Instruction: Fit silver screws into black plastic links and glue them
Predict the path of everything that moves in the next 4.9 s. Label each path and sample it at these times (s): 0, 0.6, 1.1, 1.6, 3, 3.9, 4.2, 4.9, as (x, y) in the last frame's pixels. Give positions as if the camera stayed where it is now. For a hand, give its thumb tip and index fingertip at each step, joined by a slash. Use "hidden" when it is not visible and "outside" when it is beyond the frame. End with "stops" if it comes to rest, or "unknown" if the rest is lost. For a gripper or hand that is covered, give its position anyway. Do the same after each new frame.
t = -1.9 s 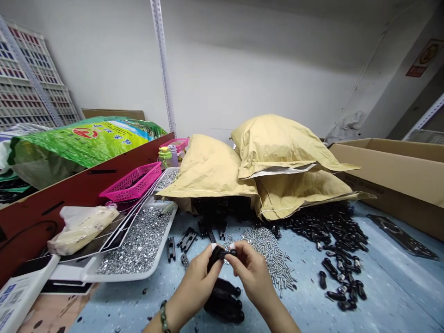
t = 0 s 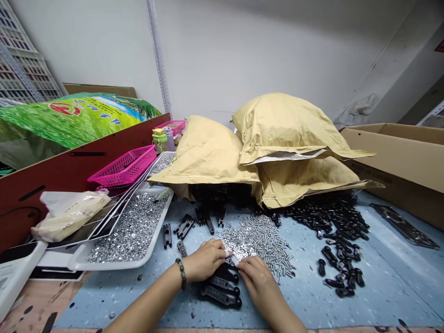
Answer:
black plastic link: hidden (220, 232) (222, 230) (229, 239) (225, 258) stops
left hand: (226, 258)/(234, 261) (214, 240)/(221, 229) (228, 233)/(227, 235) (235, 241)/(229, 247) (224, 254)/(229, 260) (217, 250)/(223, 252) stops
right hand: (242, 266)/(235, 267) (227, 232)/(225, 230) (277, 209)/(278, 210) (236, 235)/(238, 235) (239, 264)/(233, 265) (237, 259)/(230, 259) (238, 262)/(232, 262) (238, 262)/(232, 262)

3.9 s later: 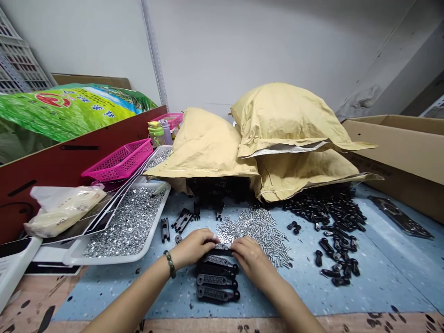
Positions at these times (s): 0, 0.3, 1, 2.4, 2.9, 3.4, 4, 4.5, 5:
black plastic link: (216, 269) (216, 269) (216, 269) (216, 269) (216, 269) (220, 264) (217, 258) (214, 270) (214, 263)
left hand: (215, 244)/(222, 245) (217, 244)/(223, 248) (217, 243)/(221, 248) (217, 243)/(223, 245) (220, 243)/(225, 247) (204, 285)/(217, 268) (198, 273)/(207, 260) (200, 275)/(209, 269) (202, 268)/(210, 266)
right hand: (235, 251)/(229, 251) (236, 255)/(230, 255) (236, 254)/(230, 255) (236, 257)/(231, 258) (237, 259)/(232, 261) (237, 271)/(230, 272) (236, 276)/(230, 275) (237, 279)/(229, 278) (237, 272)/(231, 273)

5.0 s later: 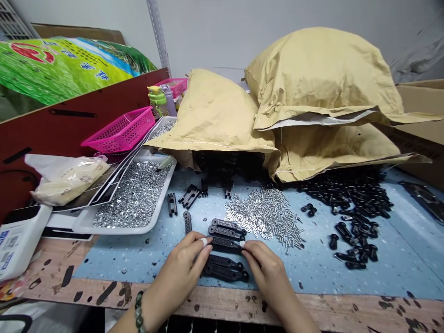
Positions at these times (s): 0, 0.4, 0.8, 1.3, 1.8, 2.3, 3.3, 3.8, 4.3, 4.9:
black plastic link: (226, 225) (226, 225) (226, 225) (223, 225) hidden hidden hidden (226, 236) stops
left hand: (210, 245)/(218, 243) (210, 249)/(218, 245) (209, 253)/(218, 244) (226, 275)/(217, 229) (262, 204)/(265, 196) (277, 196)/(275, 192) (223, 241)/(229, 251) (224, 243)/(232, 255) (222, 238)/(229, 248) (269, 208)/(269, 202)
right hand: (247, 251)/(240, 251) (246, 256)/(239, 255) (246, 257)/(239, 255) (237, 235)/(231, 225) (285, 202)/(285, 196) (286, 202)/(280, 200) (234, 233)/(230, 238) (280, 208)/(277, 204) (283, 209)/(277, 209) (285, 231)/(282, 229)

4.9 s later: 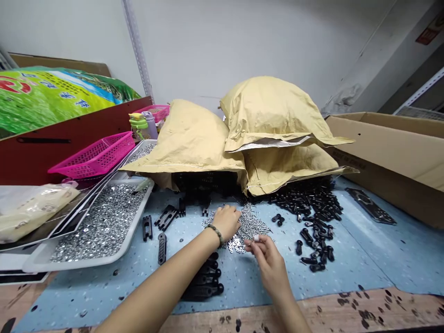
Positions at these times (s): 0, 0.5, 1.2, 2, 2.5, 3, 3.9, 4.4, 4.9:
green electric screwdriver: (377, 320) (377, 320) (377, 320) hidden hidden (363, 283) (257, 219) (264, 237) (254, 229)
left hand: (242, 221)/(242, 216) (242, 203)/(240, 202) (200, 279)/(204, 290) (231, 234)/(234, 217) (204, 303)/(202, 247) (205, 301)/(197, 248) (205, 304)/(200, 251) stops
right hand: (253, 242)/(252, 241) (215, 267)/(213, 273) (248, 229)/(245, 228) (216, 290)/(214, 296) (214, 299)/(215, 292) (311, 282)/(324, 252) (204, 228)/(209, 225) (203, 246)/(204, 241) (195, 246)/(197, 243)

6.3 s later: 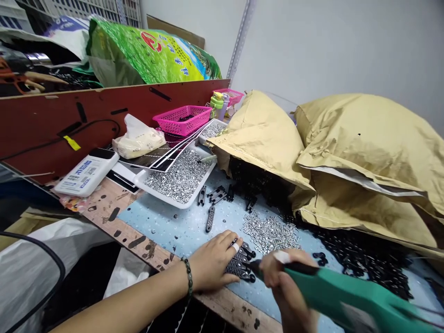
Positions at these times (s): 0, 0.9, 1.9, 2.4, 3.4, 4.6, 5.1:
green electric screwdriver: (343, 298) (343, 299) (356, 311) (350, 290) outside hidden hidden
black plastic link: (246, 266) (246, 266) (246, 266) (246, 266) (246, 266) (248, 241) (208, 245)
left hand: (238, 281)/(244, 240) (237, 281)/(244, 239) (238, 279)/(245, 239) (239, 279)/(245, 238) (236, 277)/(246, 253) (255, 244)/(246, 233) unknown
right hand: (289, 268)/(287, 261) (291, 273)/(285, 267) (306, 285)/(297, 274) (289, 262)/(287, 260) (284, 285)/(285, 271) (258, 247)/(252, 241) unknown

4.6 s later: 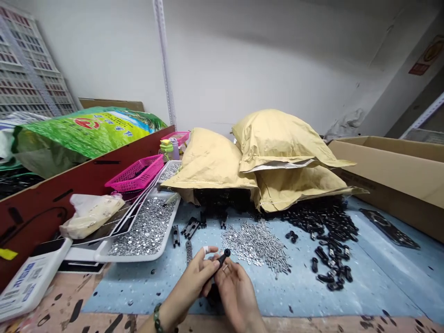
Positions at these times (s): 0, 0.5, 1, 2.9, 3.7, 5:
green electric screwdriver: hidden hidden hidden (381, 278) (369, 282) (264, 250)
black plastic link: (221, 260) (188, 284) (147, 313) hidden hidden hidden

